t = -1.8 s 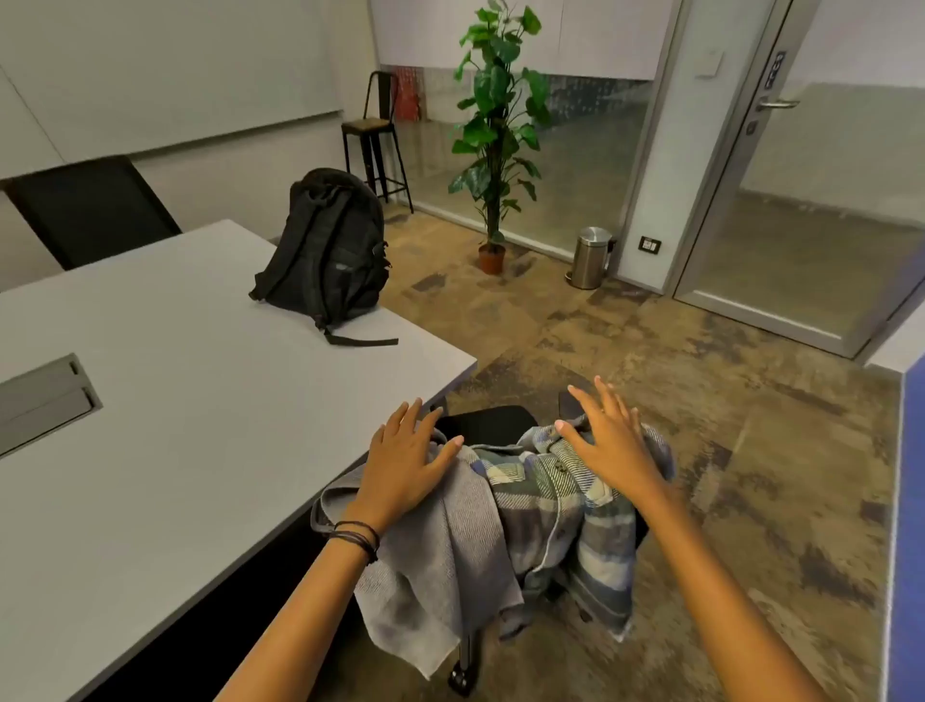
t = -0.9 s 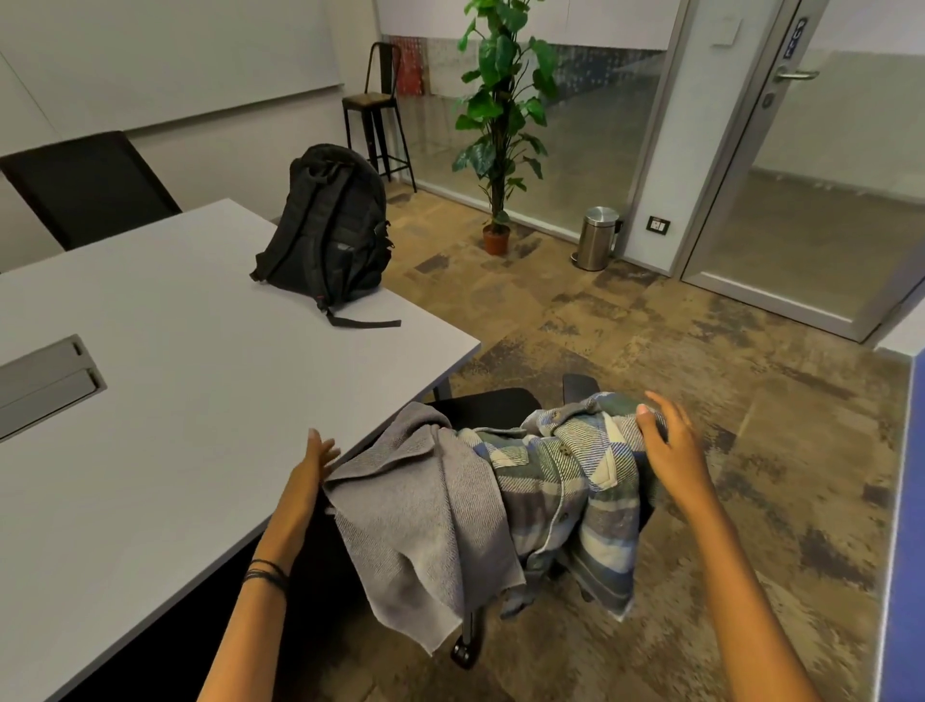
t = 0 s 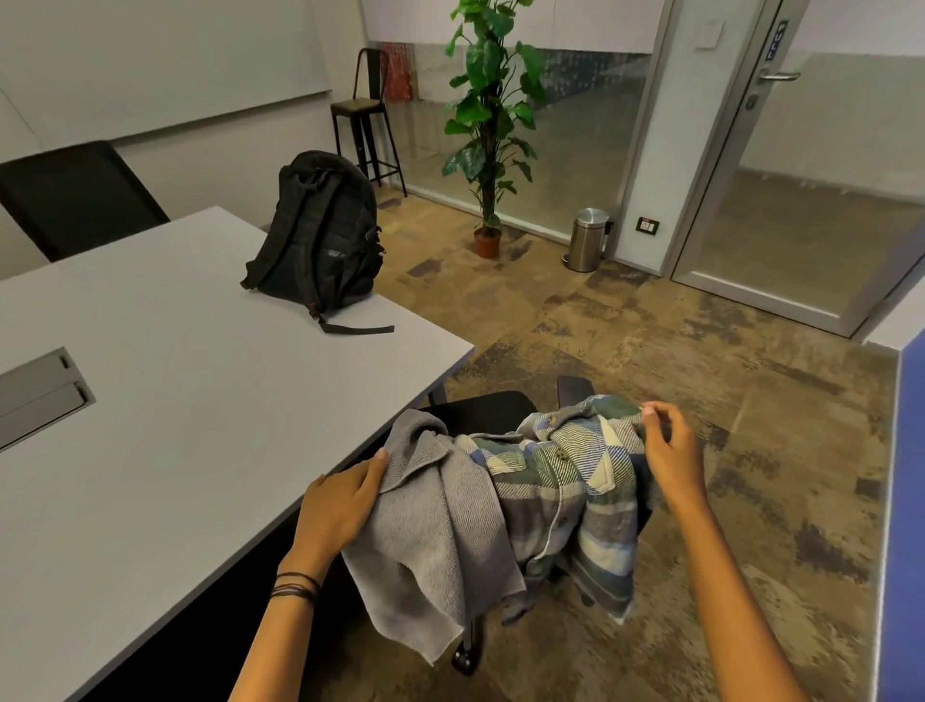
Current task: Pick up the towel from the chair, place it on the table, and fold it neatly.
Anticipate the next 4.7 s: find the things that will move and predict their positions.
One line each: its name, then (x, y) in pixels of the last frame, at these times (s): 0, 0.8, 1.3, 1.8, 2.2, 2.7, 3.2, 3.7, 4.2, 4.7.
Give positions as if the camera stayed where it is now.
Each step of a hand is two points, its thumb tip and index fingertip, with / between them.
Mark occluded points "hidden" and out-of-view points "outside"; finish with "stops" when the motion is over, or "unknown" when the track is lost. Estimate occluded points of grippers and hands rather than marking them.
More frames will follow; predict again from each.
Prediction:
gray towel: (431, 533) (443, 534) (448, 534) (440, 530) (439, 533) (444, 535) (458, 517) (467, 512) (494, 448) (495, 456)
green and blue plaid shirt: (567, 489) (570, 490) (561, 502) (566, 496) (561, 500) (562, 505) (559, 507) (559, 506) (578, 493) (559, 499)
left hand: (382, 449)/(391, 475) (439, 441)/(420, 440) (478, 441)/(452, 455) (409, 407)/(429, 434) (431, 416)/(411, 405) (456, 410)/(437, 414) (479, 409)/(457, 397) (491, 411)/(476, 397) (523, 393)/(502, 354) (493, 407)/(475, 383)
right hand: (646, 408)/(640, 407) (639, 416)/(639, 425) (586, 419)/(589, 434) (611, 408)/(622, 449) (601, 412)/(597, 409) (585, 419)/(583, 418) (529, 417)/(541, 428) (508, 424)/(538, 411) (536, 409)/(537, 386) (548, 404)/(539, 402)

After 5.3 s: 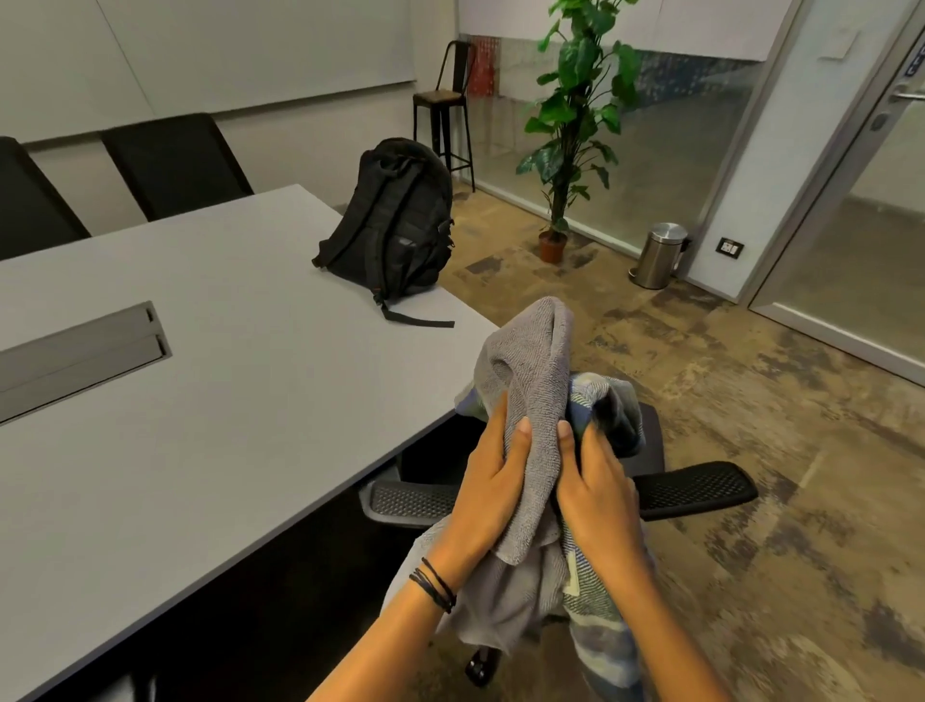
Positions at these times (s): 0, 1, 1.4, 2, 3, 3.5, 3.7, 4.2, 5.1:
gray towel: (513, 470) (82, 323) (53, 237) outside outside (37, 307) (65, 351) (46, 350) (35, 379)
green and blue plaid shirt: (593, 528) (249, 384) (199, 304) (126, 232) (51, 241) (136, 330) (152, 352) (178, 366) (149, 358)
left hand: (534, 416)/(518, 374) (92, 264)/(112, 229) (34, 162)/(39, 141) outside outside (28, 288)/(15, 279) (68, 324)/(53, 314) (95, 347)/(80, 333) (76, 376)/(52, 370)
right hand: (557, 426)/(565, 399) (100, 256)/(145, 262) (53, 153)/(85, 164) outside outside (50, 291)/(71, 288) (90, 333)/(107, 330) (186, 342)/(215, 328) (89, 388)/(110, 354)

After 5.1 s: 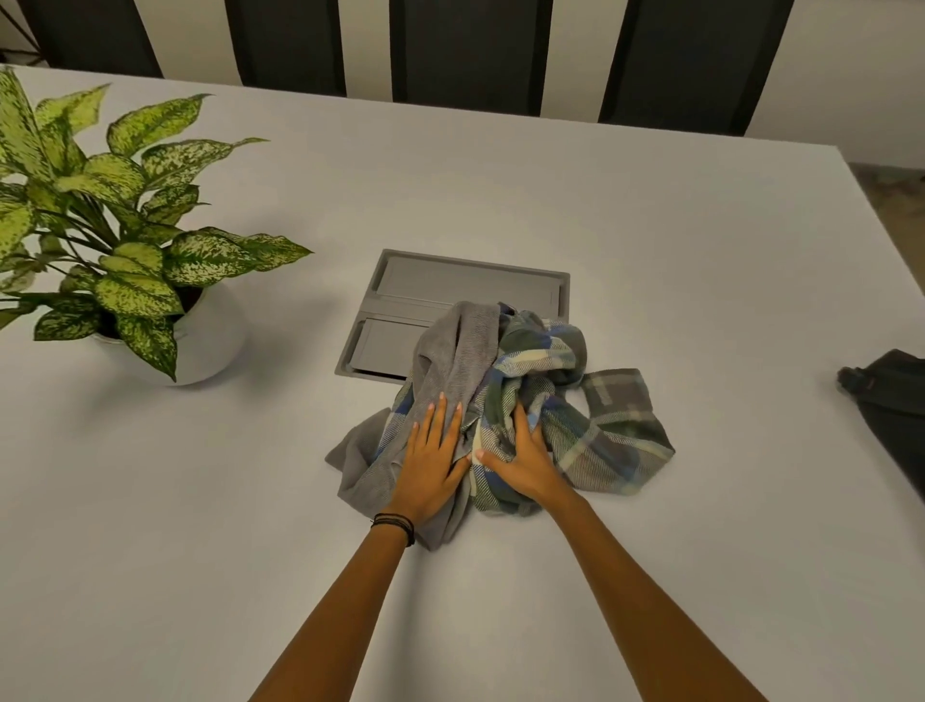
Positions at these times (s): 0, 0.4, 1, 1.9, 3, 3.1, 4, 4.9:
gray towel: (434, 412) (422, 405) (427, 406) (419, 412) (418, 427) (416, 426) (424, 420) (450, 393)
left hand: (476, 451)/(453, 399) (463, 439)/(440, 390) (448, 436)/(436, 399) (444, 440)/(442, 408) (399, 451)/(397, 429) (403, 454)/(403, 437) (350, 438)/(353, 425) (263, 397)/(276, 389)
right hand: (474, 452)/(515, 396) (469, 436)/(508, 376) (492, 454)/(518, 409) (464, 431)/(453, 408) (475, 344)/(457, 334) (470, 339)/(453, 336) (530, 226)/(523, 201) (877, 103)/(865, 76)

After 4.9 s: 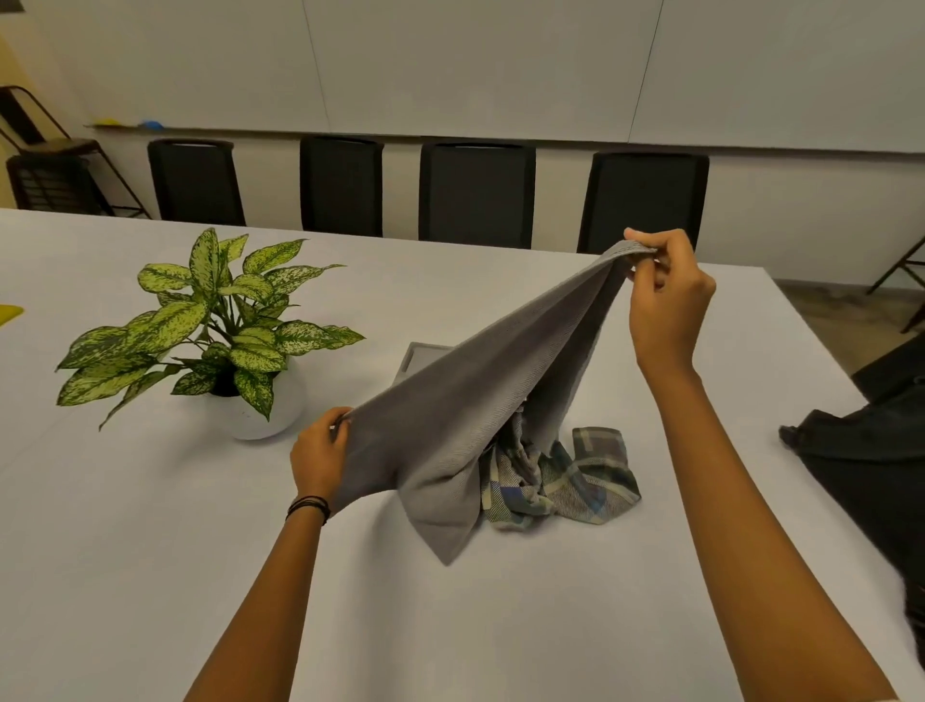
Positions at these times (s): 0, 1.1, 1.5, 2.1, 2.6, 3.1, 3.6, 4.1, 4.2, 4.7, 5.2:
gray towel: (470, 398) (570, 445) (587, 488) (602, 528) (599, 529) (600, 502) (593, 502) (597, 585) (598, 605) (591, 699) outside
left hand: (344, 417)/(351, 414) (352, 362)/(352, 363) (374, 430)/(388, 429) (354, 461)/(362, 468) (344, 456)/(348, 455) (352, 404)/(364, 401) (350, 416)/(354, 411) (348, 506)/(354, 507) (349, 525)/(356, 528) (360, 653)/(366, 661) outside
right hand: (638, 248)/(639, 238) (907, 304)/(909, 286) outside outside (911, 414)/(902, 403) outside/(923, 408) outside outside outside outside outside

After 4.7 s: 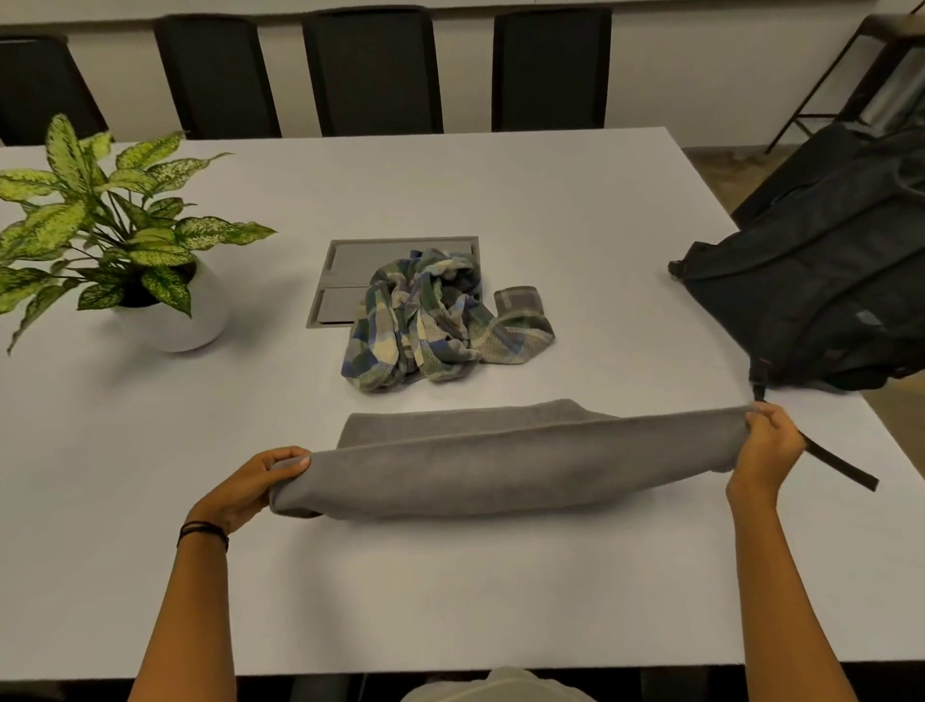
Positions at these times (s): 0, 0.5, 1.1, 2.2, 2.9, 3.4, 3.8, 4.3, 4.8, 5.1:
gray towel: (506, 460) (500, 500) (490, 523) (496, 513) (495, 518) (493, 517) (495, 498) (495, 478) stops
left hand: (313, 460)/(322, 470) (326, 539)/(334, 549) (314, 564)/(315, 571) (328, 508)/(332, 520) (335, 479)/(322, 487) (352, 426)/(349, 442) (344, 420)/(338, 415) (345, 405)/(332, 398) (389, 458)/(393, 437) (381, 471)/(385, 455)
right hand: (747, 418)/(743, 407) (697, 505)/(691, 505) (673, 559)/(669, 566) (693, 506)/(688, 511) (675, 503)/(669, 503) (643, 453)/(643, 459) (645, 426)/(648, 430) (646, 412)/(651, 410) (621, 467)/(619, 450) (633, 470)/(631, 455)

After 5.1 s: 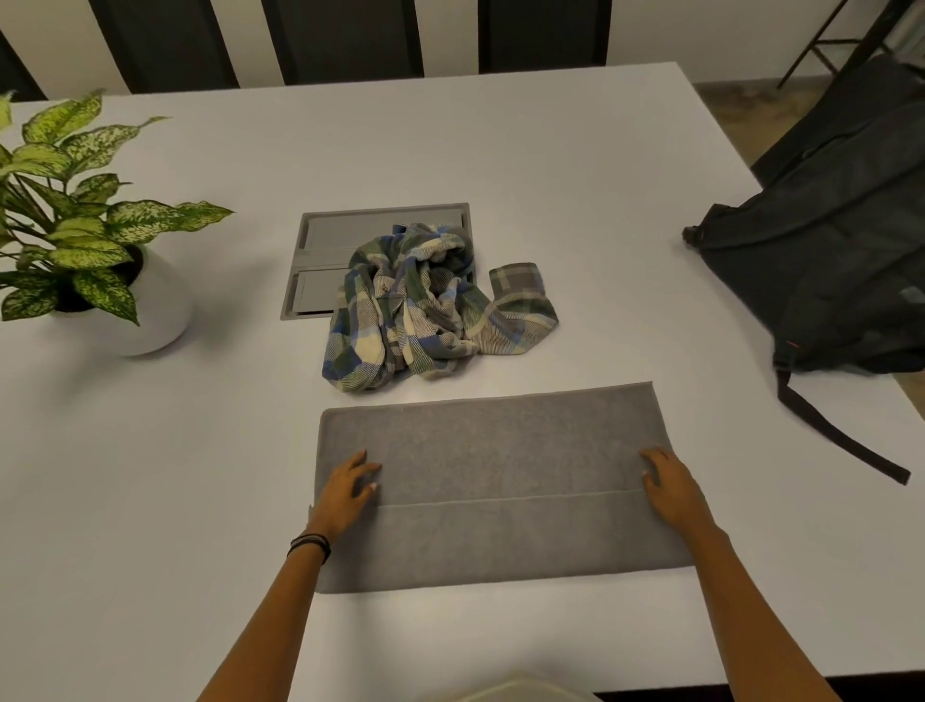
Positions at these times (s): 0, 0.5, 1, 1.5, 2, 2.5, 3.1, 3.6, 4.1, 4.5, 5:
gray towel: (499, 489) (495, 490) (497, 493) (501, 497) (502, 494) (502, 480) (499, 463) stops
left hand: (373, 485)/(377, 465) (330, 513)/(333, 498) (317, 522)/(312, 516) (302, 524)/(305, 534) (296, 497)/(298, 511) (292, 453)/(295, 461) (305, 417)/(303, 424) (318, 404)/(313, 413) (325, 419)/(317, 427) (330, 441)/(322, 449) (324, 511)/(319, 500)
right hand: (649, 474)/(646, 455) (687, 529)/(688, 503) (693, 508)/(693, 506) (723, 519)/(711, 529) (716, 486)/(708, 500) (710, 441)/(699, 462) (685, 397)/(676, 414) (669, 385)/(663, 404) (663, 390)/(664, 414) (680, 433)/(676, 425) (683, 480)/(683, 476)

